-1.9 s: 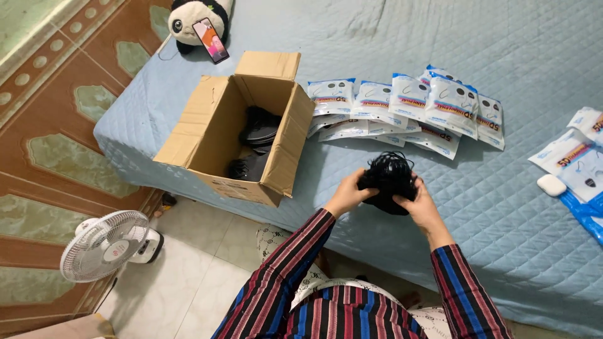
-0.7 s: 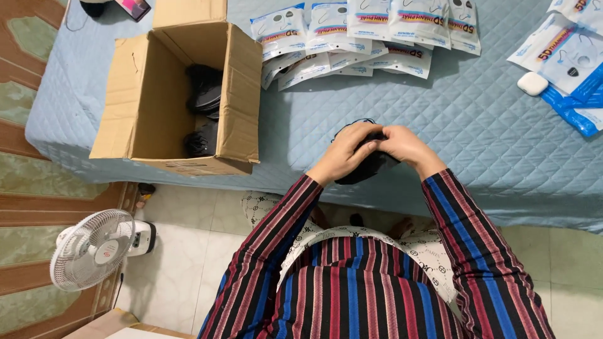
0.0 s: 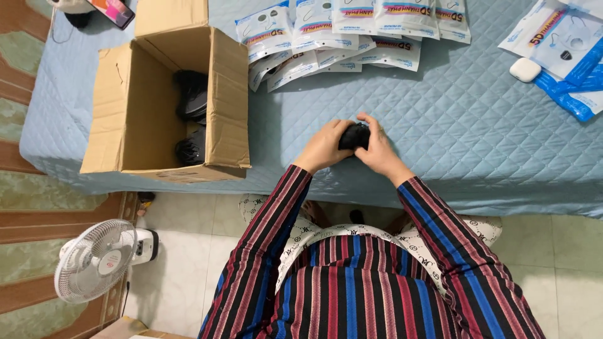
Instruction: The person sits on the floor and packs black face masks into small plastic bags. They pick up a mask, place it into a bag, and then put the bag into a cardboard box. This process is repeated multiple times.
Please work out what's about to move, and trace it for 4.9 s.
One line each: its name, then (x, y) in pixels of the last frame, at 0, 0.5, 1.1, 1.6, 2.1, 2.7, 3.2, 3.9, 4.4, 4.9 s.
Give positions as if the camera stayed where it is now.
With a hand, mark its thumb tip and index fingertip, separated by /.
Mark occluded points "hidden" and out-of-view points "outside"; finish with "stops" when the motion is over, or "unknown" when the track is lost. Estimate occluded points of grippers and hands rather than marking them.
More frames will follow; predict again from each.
small stack of black face masks: (354, 137) (332, 123) (319, 129) (322, 130) (331, 127) (326, 126) (326, 127) (326, 127) (366, 145) (355, 148)
white and blue plastic mask bag: (551, 40) (551, 40) (562, 41) (521, 50) (440, 124) (444, 127) (431, 127) (436, 129) (416, 130) (413, 136)
left hand: (353, 154)/(355, 126) (342, 128)/(327, 115) (325, 132)/(312, 124) (324, 136)/(314, 129) (332, 132)/(323, 123) (332, 133)/(318, 124) (333, 133)/(318, 122) (334, 133)/(320, 122) (369, 149)/(365, 137) (361, 152)/(351, 137)
right hand: (356, 150)/(359, 117) (393, 121)/(407, 89) (489, 61)/(533, 33) (487, 66)/(484, 58) (391, 135)/(408, 122) (412, 132)/(414, 123) (391, 139)/(406, 128) (406, 135)/(407, 131) (391, 143)/(393, 141) (385, 142)/(389, 145)

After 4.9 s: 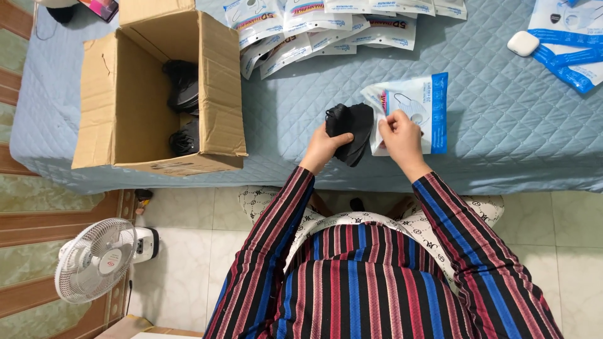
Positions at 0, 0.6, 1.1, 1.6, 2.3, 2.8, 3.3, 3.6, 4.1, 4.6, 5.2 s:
small stack of black face masks: (351, 131) (357, 136) (358, 146) (356, 145) (350, 154) (357, 161) hidden hidden hidden hidden hidden
white and blue plastic mask bag: (409, 114) (401, 105) (392, 105) (389, 104) (371, 109) (365, 114) (350, 118) (350, 120) (370, 113) (332, 114) (289, 11)
left hand: (356, 134)/(346, 120) (364, 138)/(354, 122) (358, 134)/(355, 129) (359, 135)/(354, 116) (360, 143)/(354, 128) (353, 141)/(353, 131) (343, 137)/(341, 121) (345, 122)/(343, 108) (338, 126)/(337, 116) (319, 121)/(317, 118) (289, 20)/(295, 37)
right hand: (381, 123)/(385, 126) (377, 122)/(382, 128) (367, 123)/(374, 131) (369, 126)/(373, 133) (356, 140)/(360, 137) (358, 145)/(360, 140) (347, 150)/(343, 145) (342, 148)/(340, 139) (368, 122)/(369, 123) (364, 105)/(355, 117) (365, 112)/(361, 115)

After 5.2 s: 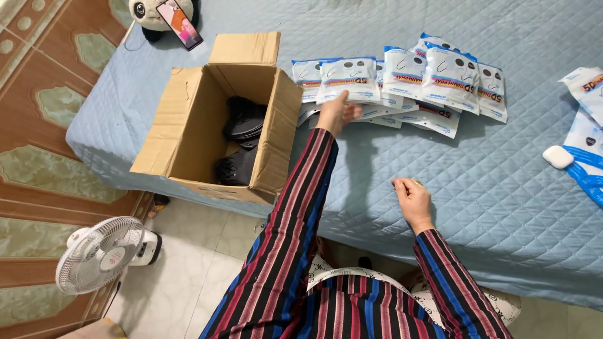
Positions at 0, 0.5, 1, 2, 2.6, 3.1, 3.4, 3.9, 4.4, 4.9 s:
thick stack of black face masks: (245, 121) (245, 121) (255, 118) (260, 120) (234, 86) (409, 195) (437, 207) (440, 213) (446, 204) (472, 201)
single black face mask: hidden hidden hidden hidden hidden hidden hidden hidden (416, 196) (370, 171)
left hand: (348, 89)/(348, 102) (269, 68)/(270, 65) (246, 139)/(255, 120) (250, 117)/(253, 110) (219, 99)/(232, 67) (380, 225)/(423, 199) (407, 248)/(448, 233) (413, 219)/(406, 189) (377, 191)/(378, 184) (341, 164)/(340, 161)
right hand: (397, 180)/(392, 182) (398, 185)/(397, 184) (400, 185)/(400, 185) (400, 185)/(400, 185) (398, 180)/(394, 186) (452, 198)/(404, 183) (478, 207)/(429, 192) (467, 211)/(428, 201) (453, 218)/(435, 200) (475, 214)/(467, 205)

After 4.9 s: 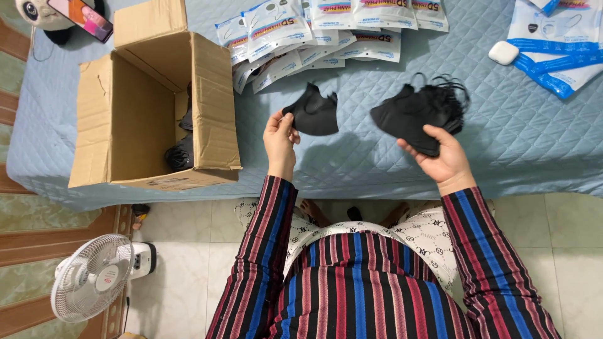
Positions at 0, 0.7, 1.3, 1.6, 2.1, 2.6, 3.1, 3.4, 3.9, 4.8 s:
thick stack of black face masks: (419, 115) (391, 119) (411, 119) (400, 123) (377, 132) (374, 135) (394, 129) (404, 123) (383, 127) (395, 131)
single black face mask: (314, 113) (328, 131) (328, 131) hidden hidden hidden hidden hidden hidden hidden
single black face mask: hidden (344, 131) (310, 97) (329, 132) (330, 130) (330, 130) (330, 130) (330, 130) hidden hidden
single black face mask: hidden hidden hidden hidden hidden (359, 137) (338, 114) (325, 119) (326, 138) (326, 138)
left hand: (290, 116)/(288, 113) (318, 124)/(319, 115) (284, 112)/(283, 106) (304, 140)/(302, 134) (342, 138)/(334, 117) (334, 138)/(333, 137) (306, 120)/(305, 115) (298, 125)/(297, 122) (306, 141)/(297, 133) (297, 121)/(296, 115)
right hand: (424, 127)/(416, 120) (386, 137)/(382, 121) (413, 124)/(404, 123) (412, 128)/(398, 124) (379, 144)/(370, 130) (377, 149)/(371, 134) (384, 144)/(381, 133) (403, 138)/(400, 127) (384, 145)/(380, 133) (394, 141)/(387, 137)

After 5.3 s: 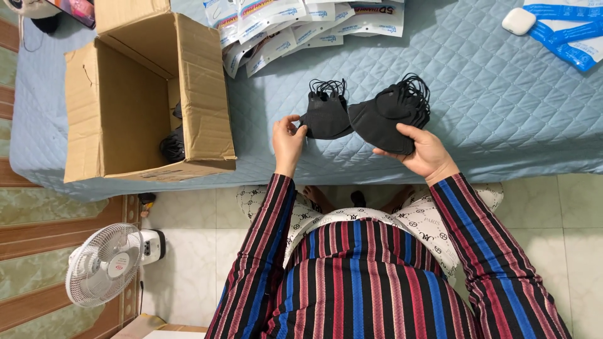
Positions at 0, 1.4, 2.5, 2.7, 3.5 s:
thick stack of black face masks: (389, 116) (393, 115) (391, 112) (390, 112) (367, 126)
single black face mask: hidden hidden (320, 88) (321, 112) (322, 109)
left hand: (305, 128)/(297, 119) (301, 127)/(293, 117) (289, 109)/(288, 105) (295, 125)/(292, 120) (330, 126)/(319, 106)
right hand: (397, 125)/(382, 120) (401, 122)/(384, 116) (393, 121)/(382, 111) (398, 119)/(381, 110) (370, 138)/(359, 139)

